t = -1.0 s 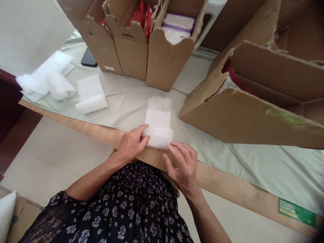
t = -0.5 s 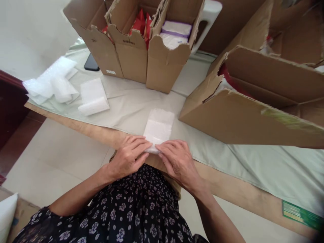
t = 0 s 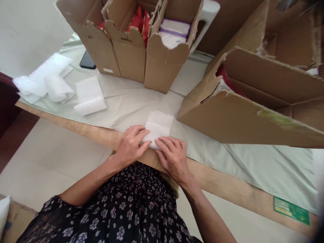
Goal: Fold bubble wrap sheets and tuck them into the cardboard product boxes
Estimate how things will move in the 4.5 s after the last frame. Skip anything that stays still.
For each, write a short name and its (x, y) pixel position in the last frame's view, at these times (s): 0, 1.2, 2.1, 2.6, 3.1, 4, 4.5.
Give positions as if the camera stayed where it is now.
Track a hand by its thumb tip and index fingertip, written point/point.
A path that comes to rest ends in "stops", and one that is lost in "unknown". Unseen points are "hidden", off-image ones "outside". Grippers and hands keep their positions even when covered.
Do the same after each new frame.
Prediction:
bubble wrap sheet: (157, 131) (156, 151) outside (283, 82) (247, 88) (253, 92) (259, 94)
cardboard box with red-and-white pouch: (256, 105) (256, 105) (256, 105) (256, 105) (256, 105) (256, 105) (265, 113)
left hand: (148, 140)/(151, 132) (158, 156)/(158, 142) (171, 155)/(176, 138) (166, 153)/(176, 148) (168, 153)/(177, 148) (168, 152)/(177, 148) (209, 123)/(203, 89)
right hand: (159, 149)/(155, 142) (161, 160)/(163, 147) outside (298, 88)/(284, 81) (264, 89)/(260, 96) (281, 103)/(260, 98) (277, 147)/(283, 135)

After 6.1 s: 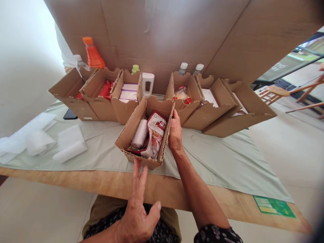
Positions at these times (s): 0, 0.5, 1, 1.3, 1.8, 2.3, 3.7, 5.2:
bubble wrap sheet: (140, 134) (144, 130) (143, 129) (144, 127) (146, 120) (150, 100) (148, 94) (148, 94)
cardboard box with red-and-white pouch: (147, 134) (153, 128) (151, 126) (153, 124) (155, 117) (157, 103) (156, 91) (156, 91)
cardboard box with purple-and-white packs: (127, 97) (127, 97) (127, 97) (127, 97) (127, 97) (127, 97) (127, 98) (162, 127)
cardboard box with clear snack packets: (183, 97) (183, 97) (183, 97) (183, 97) (186, 104) (181, 95) stops
left hand: (153, 199)/(145, 168) (162, 193)/(158, 163) (161, 189)/(157, 162) (161, 188)/(160, 162) (161, 171)/(160, 148) (163, 142)/(163, 125) (120, 152)/(119, 142) (139, 138)/(134, 127)
right hand: (173, 118)/(172, 107) (173, 122)/(168, 111) (167, 127)/(161, 122) (179, 111)/(185, 97) (184, 117)/(183, 119) (181, 123)/(184, 109) (132, 110)/(131, 111) (175, 144)/(180, 138)

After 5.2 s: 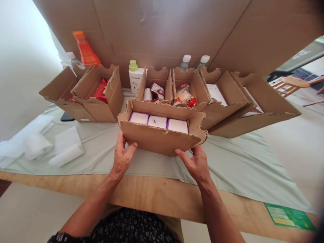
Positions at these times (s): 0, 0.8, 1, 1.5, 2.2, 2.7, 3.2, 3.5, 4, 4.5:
cardboard box with purple-and-white packs: (161, 130) (177, 124) (176, 123) (165, 129) stops
bubble wrap sheet: (67, 146) (67, 146) (66, 143) (118, 171) (135, 169) (136, 169) (136, 172) (120, 173) (136, 174) (143, 176)
left hand: (136, 142)/(131, 130) (75, 159)/(69, 148) (63, 161)/(58, 153) (137, 203)/(140, 187) (109, 169)/(111, 163) (98, 165)/(96, 164) (99, 169)/(97, 160) (95, 168)/(94, 167) (99, 173)/(96, 156) (101, 175)/(105, 171)
right hand: (176, 149)/(181, 142) (173, 152)/(182, 151) (173, 153)/(181, 150) (180, 176)/(179, 169) (195, 179)/(194, 174) (167, 173)/(169, 174) (172, 178)/(174, 176) (152, 204)/(144, 203) (171, 181)/(176, 171) (179, 183)/(181, 182)

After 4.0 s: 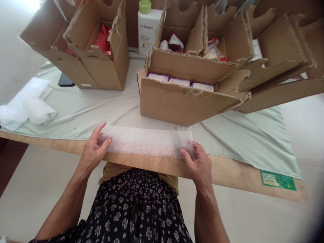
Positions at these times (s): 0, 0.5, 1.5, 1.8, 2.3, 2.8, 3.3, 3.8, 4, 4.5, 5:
cardboard box with purple-and-white packs: (188, 94) (188, 94) (188, 94) (188, 94) (188, 94) (188, 94) (188, 94) (188, 94) (188, 94) (188, 94) (226, 62)
bubble wrap sheet: (147, 142) (154, 144) (135, 140) (135, 140) (140, 142) (212, 49) (192, 84) (191, 82) (189, 83) (191, 81) (210, 69)
left hand: (111, 139)/(105, 124) (113, 141)/(117, 138) (121, 138)/(122, 139) (119, 139)/(121, 138) (124, 141)/(120, 124) (164, 59)/outside (163, 81)/(172, 72) (160, 67)/(163, 64) (172, 71)/(176, 76) (146, 84)/(134, 53) (150, 110)/(117, 58)
right hand: (182, 149)/(187, 141) (192, 151)/(192, 151) (141, 146)/(138, 144) (141, 143)/(138, 141) (154, 137)/(158, 140) (267, 44)/(282, 37) (211, 80)/(221, 82) (222, 83)/(229, 79) (210, 79)/(199, 84) (240, 110)/(245, 94) (246, 123)/(262, 90)

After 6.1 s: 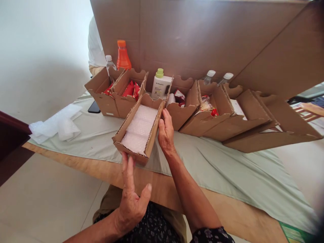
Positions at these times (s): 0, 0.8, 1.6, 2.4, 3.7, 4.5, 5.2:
cardboard box with purple-and-white packs: (140, 128) (153, 108) (156, 94) stops
bubble wrap sheet: (140, 128) (153, 102) (157, 91) stops
cardboard box with red snack bags: (129, 92) (129, 92) (129, 92) (122, 116) (180, 131) (185, 129) (181, 131)
bubble wrap sheet: (68, 130) (68, 130) (68, 130) (68, 130) (68, 130) (67, 127) (143, 158)
left hand: (146, 181)/(129, 157) (162, 141)/(151, 122) (141, 142)/(139, 128) (105, 145)/(98, 136) (150, 151)/(143, 131) (68, 129)/(64, 129) (152, 190)/(157, 179)
right hand: (161, 119)/(161, 108) (163, 132)/(160, 126) (159, 131)/(155, 127) (135, 135)/(131, 134) (182, 162)/(186, 155) (182, 158)/(187, 153) (188, 180)/(186, 174)

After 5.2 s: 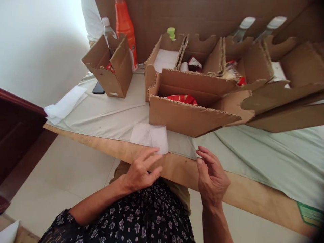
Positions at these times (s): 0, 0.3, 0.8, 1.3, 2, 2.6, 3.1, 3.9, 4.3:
bubble wrap sheet: (150, 137) (149, 136) (169, 141) (162, 146) (141, 140) (138, 136) (134, 127) (133, 127) (134, 131)
left hand: (159, 166)/(164, 156) (134, 136)/(131, 129) (136, 138)/(135, 137) (138, 143)/(134, 132) (114, 110)/(116, 102) (121, 141)/(133, 139) (123, 150)/(126, 150) (127, 156)/(131, 151) (126, 149)/(128, 145)
right hand: (198, 159)/(196, 153) (155, 156)/(152, 144) (196, 159)/(197, 155) (164, 156)/(170, 144) (164, 179)/(159, 170) (139, 189)/(135, 173) (144, 177)/(144, 156) (143, 154)/(134, 151) (143, 152)/(140, 147)

